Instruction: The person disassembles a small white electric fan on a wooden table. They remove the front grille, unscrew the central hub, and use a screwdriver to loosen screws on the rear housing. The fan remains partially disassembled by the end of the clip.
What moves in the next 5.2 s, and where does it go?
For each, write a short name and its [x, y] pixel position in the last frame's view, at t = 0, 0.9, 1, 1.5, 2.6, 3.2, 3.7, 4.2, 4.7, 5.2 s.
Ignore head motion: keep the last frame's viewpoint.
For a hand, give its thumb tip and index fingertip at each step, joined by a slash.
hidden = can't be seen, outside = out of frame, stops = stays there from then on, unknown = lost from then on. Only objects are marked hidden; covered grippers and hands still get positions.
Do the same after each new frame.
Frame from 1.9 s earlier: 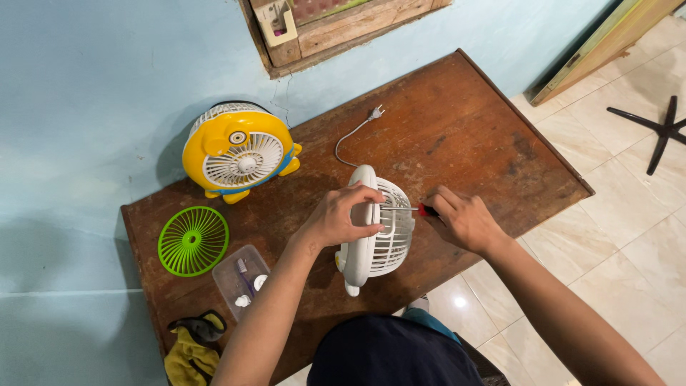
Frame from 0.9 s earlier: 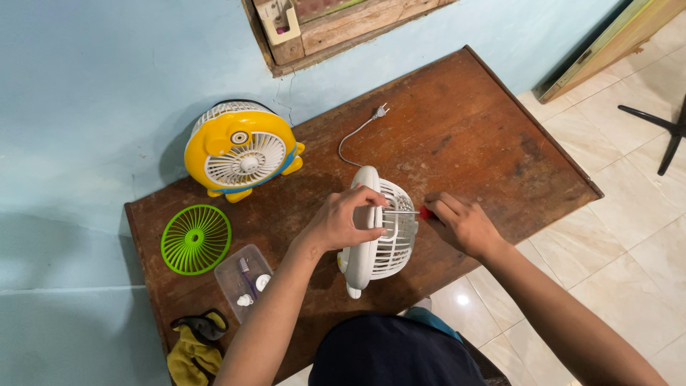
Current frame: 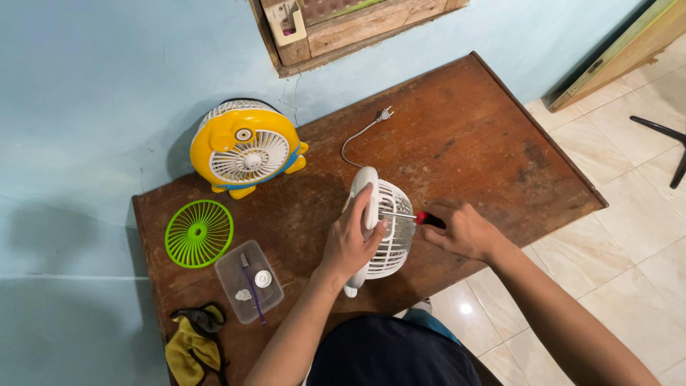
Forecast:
small white electric fan: [377, 229] [383, 226] [385, 228] [391, 230] [383, 226] stops
left hand: [386, 222]/[369, 188] [373, 218]/[359, 200] [374, 218]/[360, 201] [377, 216]/[368, 198] [370, 216]/[364, 196] stops

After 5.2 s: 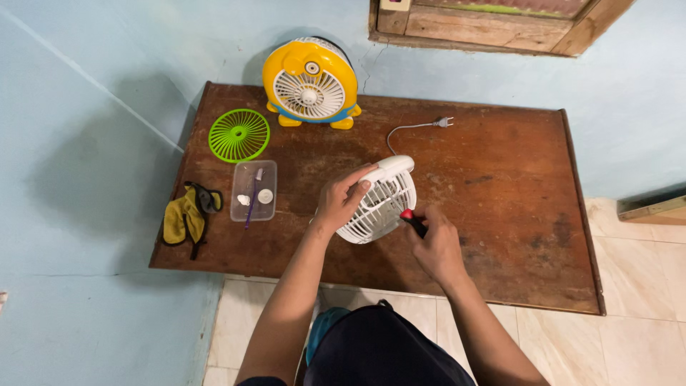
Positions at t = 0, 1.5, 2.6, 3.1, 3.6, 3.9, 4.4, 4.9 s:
red and black screwdriver: [407, 216] [402, 217] [400, 218] [400, 218] [400, 216] [404, 223] [380, 254] [358, 252]
left hand: [368, 182]/[373, 167] [368, 183]/[369, 169] [369, 183]/[368, 170] [368, 183]/[367, 170] [368, 181]/[367, 169] [367, 187]/[367, 172] [320, 213]/[320, 195] [326, 221]/[321, 199]
right hand: [405, 224]/[416, 215] [407, 222]/[402, 222] [406, 220]/[398, 227] [406, 219]/[397, 222] [404, 217]/[394, 220] [402, 236]/[408, 219] [384, 258]/[380, 246] [357, 255]/[357, 246]

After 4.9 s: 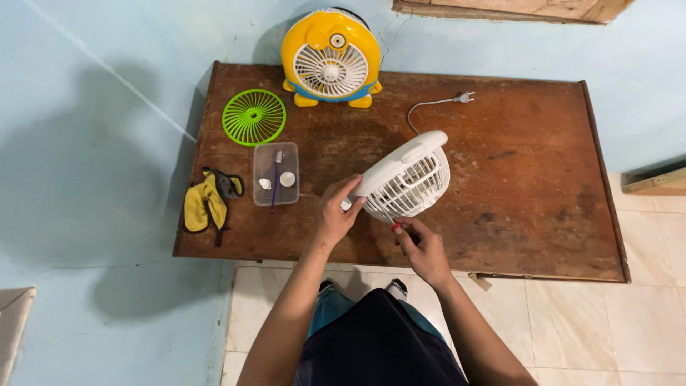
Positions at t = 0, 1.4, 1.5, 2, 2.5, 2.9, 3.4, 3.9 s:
red and black screwdriver: [397, 227] [397, 219] stops
left hand: [363, 197]/[359, 175] [400, 223]/[403, 220] [400, 221]/[402, 217] [403, 220]/[402, 216] [403, 217]/[399, 210] [394, 217]/[393, 206] [395, 219]/[391, 207] [404, 219]/[403, 211]
right hand: [397, 230]/[394, 221] [399, 238]/[409, 221] [399, 240]/[415, 222] [410, 244]/[419, 228] [412, 246]/[416, 228] [410, 237]/[416, 228] [415, 236]/[417, 228] [413, 244]/[421, 234]

